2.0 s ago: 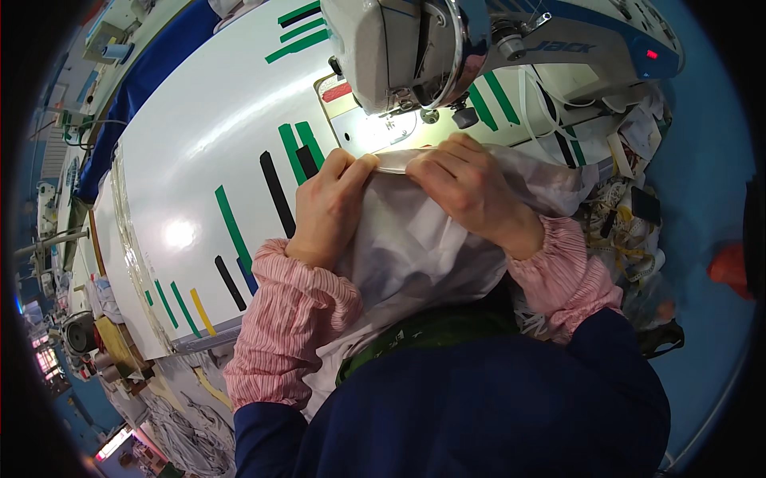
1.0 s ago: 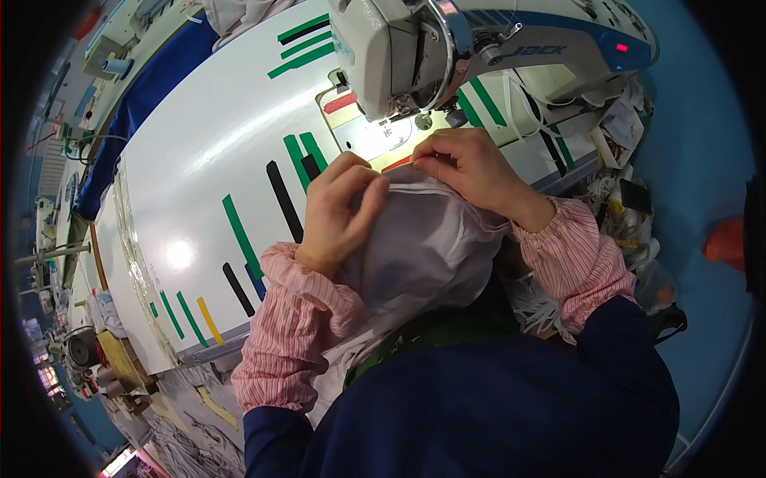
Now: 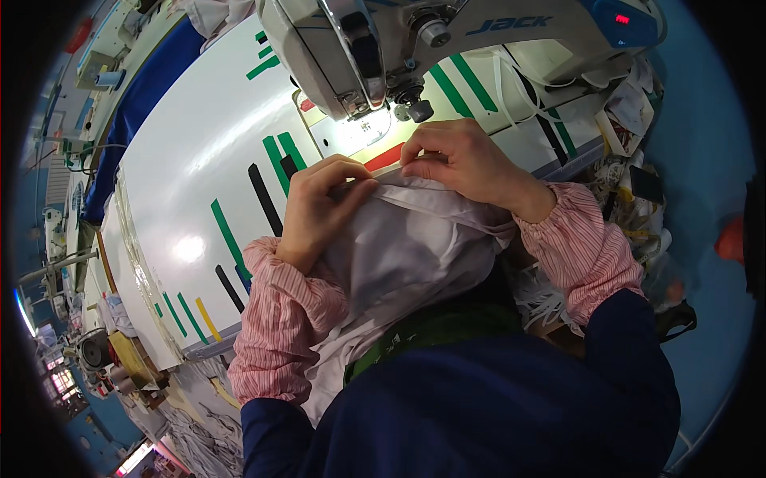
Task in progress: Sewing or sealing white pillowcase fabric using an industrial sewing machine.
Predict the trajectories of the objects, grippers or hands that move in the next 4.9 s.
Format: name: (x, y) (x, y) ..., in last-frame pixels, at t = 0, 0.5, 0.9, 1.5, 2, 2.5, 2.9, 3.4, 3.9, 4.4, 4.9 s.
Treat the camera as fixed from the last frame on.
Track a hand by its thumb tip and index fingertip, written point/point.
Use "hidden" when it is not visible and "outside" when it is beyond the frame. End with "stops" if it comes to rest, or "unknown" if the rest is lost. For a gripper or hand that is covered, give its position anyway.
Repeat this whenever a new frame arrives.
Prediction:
white pillowcase fabric: (409, 253) (406, 253) (408, 248) (406, 234) (405, 225) (407, 224) (405, 225) (410, 233) (409, 256) stops
left hand: (370, 187)/(365, 179) (370, 188)/(364, 184) (366, 174)/(355, 171) (341, 133)/(336, 133) (341, 134)/(332, 135) (336, 126)/(325, 126) (335, 126)/(324, 124) (337, 123)/(328, 123) (349, 166)/(343, 160) (370, 183)/(367, 171) (371, 191)/(371, 181)
right hand: (408, 173)/(411, 163) (406, 171)/(413, 164) (396, 158)/(403, 148) (375, 115)/(384, 101) (375, 123)/(388, 109) (383, 111)/(363, 84) (387, 108)/(371, 88) (397, 130)/(402, 110) (397, 169)/(398, 158) (410, 172)/(407, 164) (424, 194)/(418, 184)

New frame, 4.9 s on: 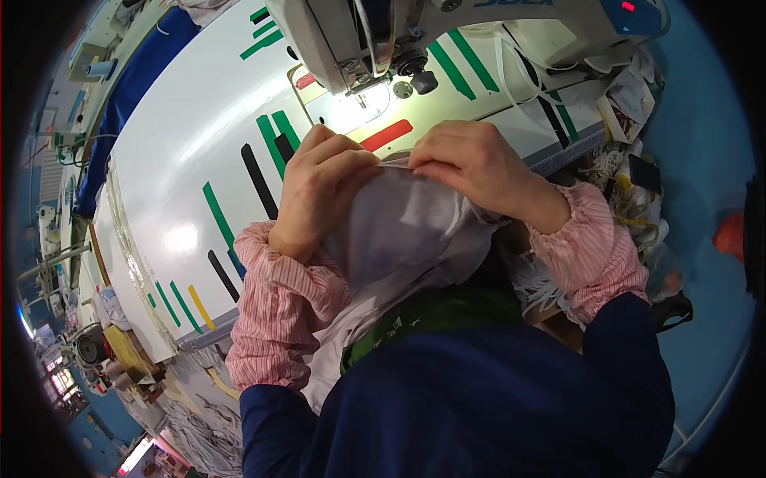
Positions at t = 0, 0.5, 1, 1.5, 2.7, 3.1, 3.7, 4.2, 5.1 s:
white pillowcase fabric: (405, 239) (404, 248) (408, 256) (426, 270) (404, 214) (402, 205) stops
left hand: (369, 169)/(369, 159) (385, 190)/(382, 180) (388, 201)/(383, 191) (392, 211)/(390, 209) (356, 115)/(344, 121) (352, 102)/(337, 108) (342, 95)/(324, 94) (343, 97)/(321, 91) (354, 106)/(336, 107)
right hand: (424, 172)/(418, 161) (429, 178)/(434, 174) (436, 191)/(444, 185) (466, 190)/(458, 177) (406, 86)/(424, 84) (404, 84)/(422, 76) (410, 76)/(422, 71) (390, 82)/(403, 67) (389, 92)/(396, 78)

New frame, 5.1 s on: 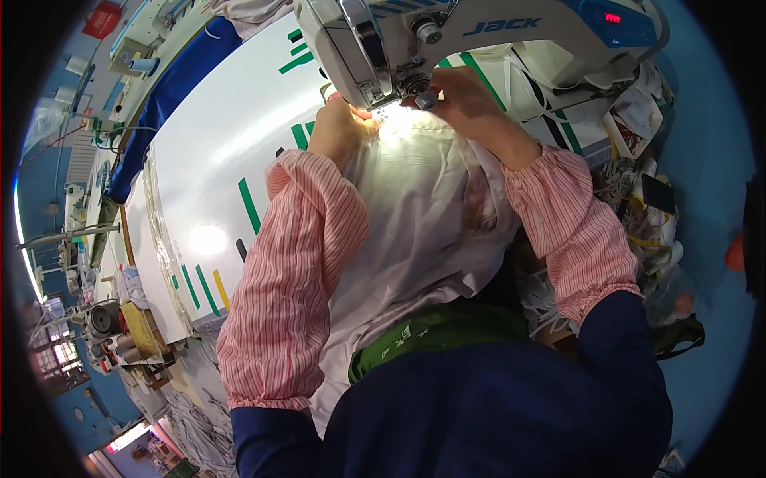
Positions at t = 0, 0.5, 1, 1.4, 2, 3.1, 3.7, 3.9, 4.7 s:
white pillowcase fabric: (419, 215) (419, 216) (420, 217) (418, 215) (417, 212) (410, 228) (276, 177) (313, 186) (322, 218)
left hand: (378, 122)/(363, 122) (378, 123)/(364, 125) (378, 118)/(362, 120) (368, 111)/(355, 108) (358, 108)/(349, 99) (364, 330)/(343, 310) (228, 122)/(222, 119) (252, 109)/(246, 111) (360, 176)/(343, 176)
right hand: (406, 110)/(413, 98) (411, 111)/(424, 108) (404, 106)/(435, 100) (419, 92)/(417, 89) (420, 94)/(422, 91) (488, 254)/(440, 198) (301, 283)/(291, 277) (301, 265)/(290, 256) (351, 237)/(343, 215)

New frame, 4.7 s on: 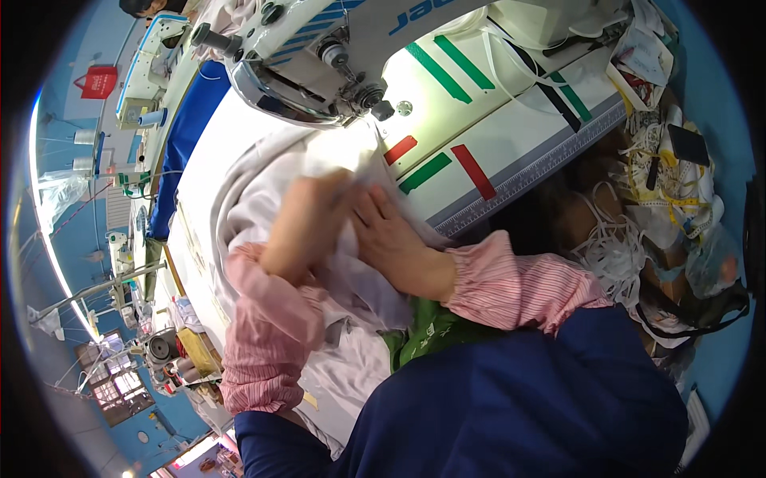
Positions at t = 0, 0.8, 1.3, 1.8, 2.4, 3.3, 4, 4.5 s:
white pillowcase fabric: (335, 233) (397, 215) (397, 212) (397, 216) (381, 234) (373, 247) (402, 255) (398, 235)
left hand: (357, 190)/(344, 192) (357, 128)/(350, 114) (360, 130)/(353, 114) (361, 135)/(356, 123) (352, 172)/(346, 165) (355, 215)/(356, 201) (380, 173)/(379, 167) (379, 160)/(377, 164)

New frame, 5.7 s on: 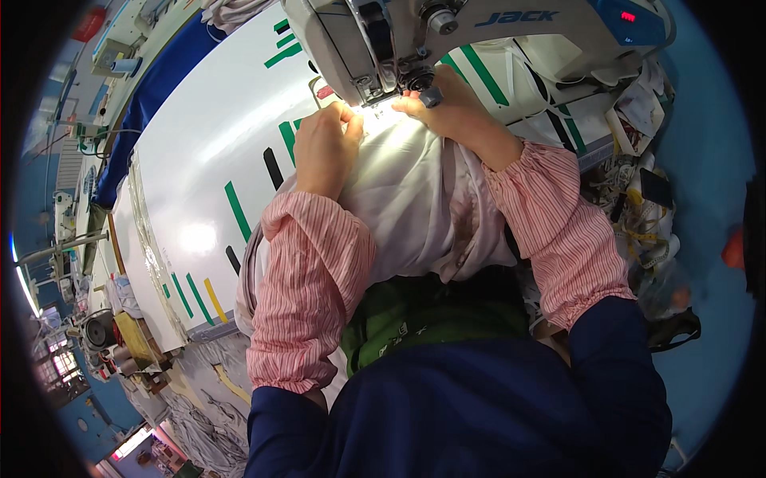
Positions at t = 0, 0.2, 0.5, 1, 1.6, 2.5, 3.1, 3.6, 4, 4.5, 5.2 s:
white pillowcase fabric: (401, 206) (401, 205) (399, 204) (401, 202) (403, 201) (403, 199) (404, 201) (403, 200) (396, 206) (407, 216) (273, 186)
left hand: (359, 119)/(349, 127) (358, 120)/(348, 127) (357, 118)/(348, 124) (350, 112)/(339, 112) (352, 112)/(339, 111) (355, 109)/(344, 105) (353, 109)/(342, 105) (355, 108)/(339, 104) (363, 139)/(350, 118) (369, 361)/(368, 330) (229, 59)/(209, 24)
right hand: (392, 106)/(418, 100) (393, 104)/(423, 101) (392, 103)/(425, 101) (416, 92)/(407, 88) (413, 92)/(403, 85) (419, 89)/(400, 77) (404, 84)/(397, 72) (410, 84)/(397, 74) (420, 121)/(428, 118) (472, 134)/(441, 138) (381, 264)/(361, 258)

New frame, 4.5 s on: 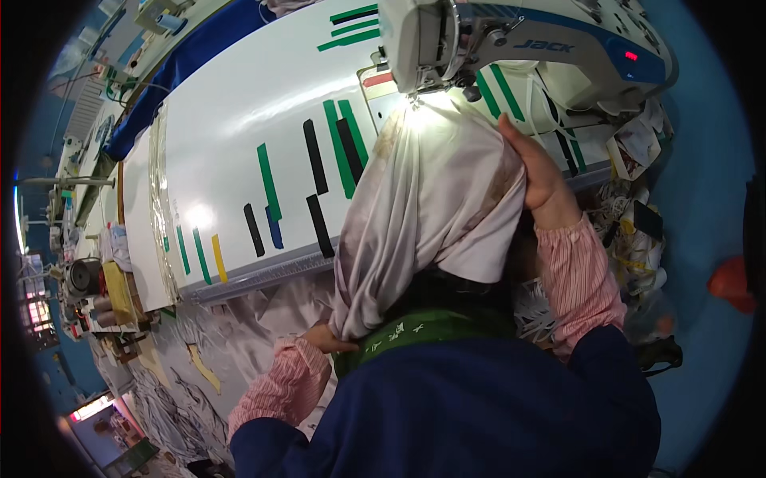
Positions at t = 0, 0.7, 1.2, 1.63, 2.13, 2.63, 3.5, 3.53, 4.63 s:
white pillowcase fabric: (419, 209) (307, 153) (304, 185) (266, 125) (297, 159) (319, 158) (294, 143) (295, 142) (288, 169)
left hand: (356, 352)/(359, 322) (287, 35)/outside (215, 261)/(200, 259) outside (195, 214)/(179, 203) (299, 166)/(311, 144) (408, 144)/(415, 129) (409, 143)/(416, 131) (351, 200)/(354, 179)
right hand: (493, 137)/(465, 139) (396, 239)/(378, 232) (410, 233)/(384, 220) (391, 253)/(366, 245) (397, 245)/(373, 237) (475, 205)/(471, 184) (446, 165)/(437, 157) (444, 164)/(437, 157) (406, 192)/(398, 179)

